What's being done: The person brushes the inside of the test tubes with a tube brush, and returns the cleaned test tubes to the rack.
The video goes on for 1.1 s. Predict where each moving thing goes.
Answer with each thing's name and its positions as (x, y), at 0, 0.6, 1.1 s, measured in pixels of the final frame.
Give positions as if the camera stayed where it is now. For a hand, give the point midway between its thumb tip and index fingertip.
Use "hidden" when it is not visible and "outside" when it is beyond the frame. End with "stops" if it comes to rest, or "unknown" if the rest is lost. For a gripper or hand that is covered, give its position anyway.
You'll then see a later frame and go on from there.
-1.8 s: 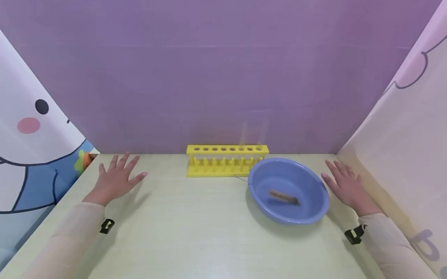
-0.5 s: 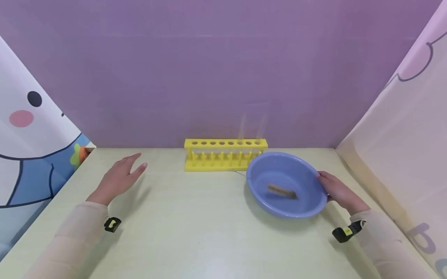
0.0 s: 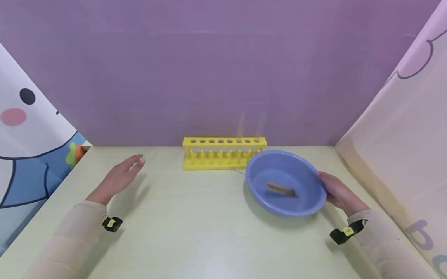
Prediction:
blue plastic basin: (286, 183) (281, 184) (274, 185)
wire-handled tube brush: (272, 186) (268, 187) (261, 188)
right hand: (310, 174) (307, 175) (302, 178)

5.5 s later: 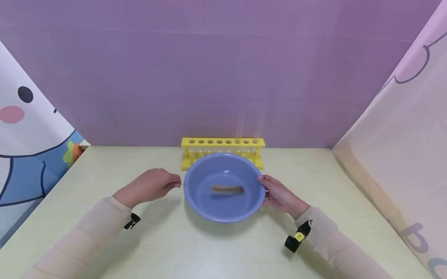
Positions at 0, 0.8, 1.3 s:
right hand: (255, 179) (262, 150) (260, 136)

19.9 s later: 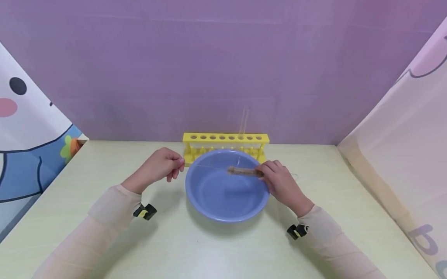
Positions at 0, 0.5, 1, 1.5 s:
left hand: (181, 167) (184, 167) (187, 169) (192, 170)

